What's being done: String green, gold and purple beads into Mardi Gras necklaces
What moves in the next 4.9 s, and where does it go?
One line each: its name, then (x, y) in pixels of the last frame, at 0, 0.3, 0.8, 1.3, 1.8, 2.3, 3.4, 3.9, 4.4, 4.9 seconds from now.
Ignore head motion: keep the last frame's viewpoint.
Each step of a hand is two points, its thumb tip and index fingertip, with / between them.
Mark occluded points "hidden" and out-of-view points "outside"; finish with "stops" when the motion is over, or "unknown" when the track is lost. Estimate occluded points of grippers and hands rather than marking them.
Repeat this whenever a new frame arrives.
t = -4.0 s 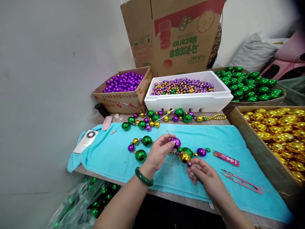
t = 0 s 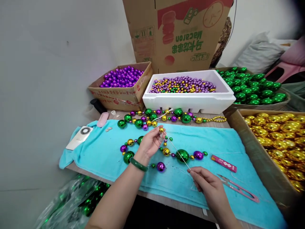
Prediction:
long beading needle: (175, 151) (174, 150) (174, 151) (178, 146) (178, 146) (170, 154) (176, 159) (197, 148) (203, 144) (191, 143)
small gold bead: (161, 129) (160, 130) (159, 131) (188, 165) (187, 162) (183, 168) (183, 168) (204, 168) (209, 163) (202, 162)
extra-large green bead: (139, 123) (139, 123) (139, 123) (139, 123) (140, 123) (152, 131) (172, 148) (201, 157) (206, 152) (196, 150)
left hand: (159, 129)/(162, 127) (158, 130)/(159, 126) (157, 130)/(156, 126) (157, 127)/(156, 123) (143, 127)/(141, 120) (152, 138)/(153, 124) (166, 159)/(178, 152) (167, 162)/(169, 160) (150, 135)/(151, 134) (163, 138)/(164, 138)
right hand: (190, 171)/(188, 173) (189, 170)/(186, 172) (188, 171)/(186, 173) (189, 168)/(187, 168) (189, 167)/(188, 168) (186, 173)/(184, 176) (187, 173)/(187, 176) (204, 171)/(204, 175) (209, 168)/(208, 172) (204, 167)/(203, 169)

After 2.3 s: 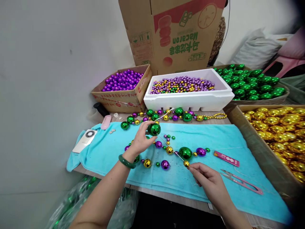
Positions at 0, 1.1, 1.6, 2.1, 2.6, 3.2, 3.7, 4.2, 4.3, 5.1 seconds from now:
long beading needle: (173, 151) (180, 155) (199, 144) (204, 140) (193, 139) (179, 147) (179, 147) (178, 149) (179, 149) (181, 150)
small gold bead: (186, 163) (186, 163) (207, 163) (211, 158) (206, 158) (195, 162) stops
extra-large green bead: (154, 130) (175, 145) (203, 152) (208, 147) (199, 146) (186, 152) (186, 152) (185, 154) stops
small light purple bead: hidden hidden hidden hidden hidden (164, 131) (161, 132) (162, 133) (162, 134) (175, 145)
left hand: (155, 137)/(155, 123) (170, 155)/(181, 148) (171, 159)/(173, 157) (153, 134)/(154, 134) (166, 137)/(167, 137) (162, 131)/(165, 127) (159, 132)/(163, 128) (162, 134)/(163, 130) (162, 135)/(163, 128) (175, 145)/(174, 141)
right hand: (189, 168)/(188, 171) (191, 168)/(191, 171) (207, 165)/(207, 169) (211, 162)/(211, 166) (207, 162)/(206, 164) (198, 165)/(197, 169) stops

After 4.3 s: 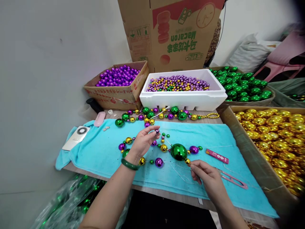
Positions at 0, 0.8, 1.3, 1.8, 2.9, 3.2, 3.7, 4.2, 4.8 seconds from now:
long beading needle: (173, 147) (175, 148) (176, 149) (178, 147) (232, 138) (292, 131) (248, 124) (193, 136) (161, 150)
small gold bead: (188, 162) (188, 161) (187, 162) hidden hidden hidden (150, 161) stops
extra-large green bead: (179, 152) (179, 153) (180, 153) (182, 170) (170, 163) (153, 161) (161, 160) stops
small light purple bead: (157, 132) (170, 143) (170, 143) (181, 162) (199, 157) (173, 160) (174, 165) stops
large gold bead: hidden hidden hidden hidden hidden hidden (149, 121) (149, 121) (150, 130)
left hand: (157, 133)/(158, 126) (170, 143)/(169, 139) (171, 141)/(172, 140) (180, 140)/(181, 142) (176, 177)/(177, 160) (152, 169)/(156, 159) (147, 125)/(146, 125) (148, 120)/(148, 117) (147, 126)/(149, 125)
right hand: (190, 165)/(190, 168) (191, 164)/(190, 167) (189, 164)/(190, 169) (189, 159)/(186, 153) (221, 146)/(223, 146) (246, 153)/(249, 153) (229, 154)/(231, 150) (196, 157)/(195, 156) (174, 169)/(174, 170)

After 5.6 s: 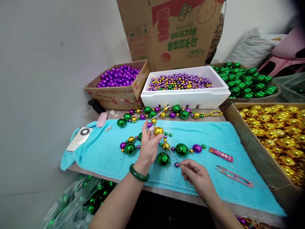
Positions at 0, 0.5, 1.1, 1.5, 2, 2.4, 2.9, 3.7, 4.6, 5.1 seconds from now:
long beading needle: (168, 147) (170, 148) (173, 148) (174, 147) (187, 138) (182, 140) (180, 142) (183, 142) (186, 137) (183, 139)
large gold bead: (159, 132) (163, 132) (166, 132) (170, 138) (194, 150) (193, 152) (189, 152) (190, 151) (191, 147) (188, 147)
small green bead: (166, 134) (166, 134) hidden hidden hidden (168, 124) (166, 124) (184, 144) (187, 140) (184, 140)
left hand: (163, 135)/(149, 121) (167, 136)/(152, 121) (168, 139)/(154, 120) (173, 144)/(161, 125) (168, 134)/(168, 133) (168, 123)/(170, 123) (165, 124)/(167, 121) (160, 124)/(160, 121) (123, 117)/(119, 114) (129, 125)/(125, 120)
right hand: (180, 166)/(179, 167) (183, 165)/(182, 168) (187, 162)/(186, 165) (185, 163)/(184, 165) (196, 158)/(196, 161) (196, 160)/(196, 162) (193, 161)/(192, 163) (193, 158)/(193, 161) (195, 156)/(195, 157) (192, 155)/(192, 156)

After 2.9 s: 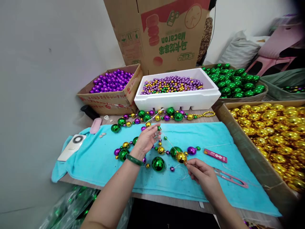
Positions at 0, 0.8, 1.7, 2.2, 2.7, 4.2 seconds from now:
long beading needle: (173, 146) (177, 145) (179, 140) (177, 142) (176, 144) (185, 140)
large gold bead: (181, 157) (183, 156) (186, 152) (183, 152) (181, 153) (192, 152)
small green bead: (159, 128) (178, 147) (180, 142) (177, 143) (175, 145) (187, 143)
large green bead: (115, 128) (115, 128) (117, 128) (119, 127) (136, 130) hidden
left hand: (158, 128)/(160, 125) (154, 128)/(153, 125) (117, 123)/(113, 119) (123, 131)/(119, 125) (140, 135)/(138, 126) (150, 130)/(150, 124)
right hand: (186, 165)/(186, 167) (186, 162)/(187, 164) (188, 159)/(189, 160) (186, 159)/(186, 160) (186, 161)/(186, 162) (196, 160)/(196, 161)

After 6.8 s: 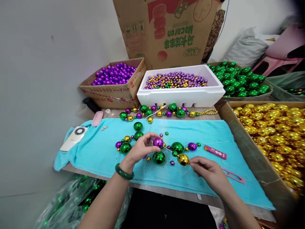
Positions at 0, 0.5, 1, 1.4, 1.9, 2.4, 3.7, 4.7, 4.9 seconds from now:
long beading needle: (172, 151) (183, 143) (188, 141) (179, 145) (176, 146) (176, 144) (212, 137) (282, 141) (260, 134)
extra-large green bead: (159, 158) (159, 158) (159, 158) (159, 158) (159, 158) (159, 158) (159, 158) (135, 156) (136, 159)
small light purple bead: (172, 163) (172, 163) (172, 163) (172, 163) (172, 163) (172, 163) hidden (147, 154) (146, 158)
large gold bead: (183, 160) (191, 155) (197, 154) (189, 156) (187, 157) (185, 155) hidden (154, 155) (151, 159)
small green bead: (175, 153) (187, 149) (192, 147) (182, 149) (180, 149) (180, 148) hidden (163, 156) (159, 159)
large purple bead: (158, 143) (182, 142) (187, 139) (176, 143) (174, 143) (173, 142) (184, 172) (172, 157) (167, 160)
small gold bead: (161, 139) (161, 139) (162, 134) (163, 129) (162, 129) (166, 133) (193, 171) (182, 159) (175, 160)
left hand: (162, 150)/(160, 139) (160, 137)/(162, 136) (165, 137)/(165, 135) (161, 127)/(163, 127) (159, 128)/(161, 127) (167, 134)/(164, 128) (197, 182)/(199, 174) (139, 161)/(140, 155) (140, 165)/(139, 156)
right hand: (189, 163)/(188, 165) (195, 160)/(194, 160) (201, 159)/(200, 160) (194, 161)/(194, 162) (192, 161)/(192, 163) (190, 160)/(191, 162) (206, 165)/(206, 163) (242, 158)/(245, 158) (231, 153)/(233, 153)

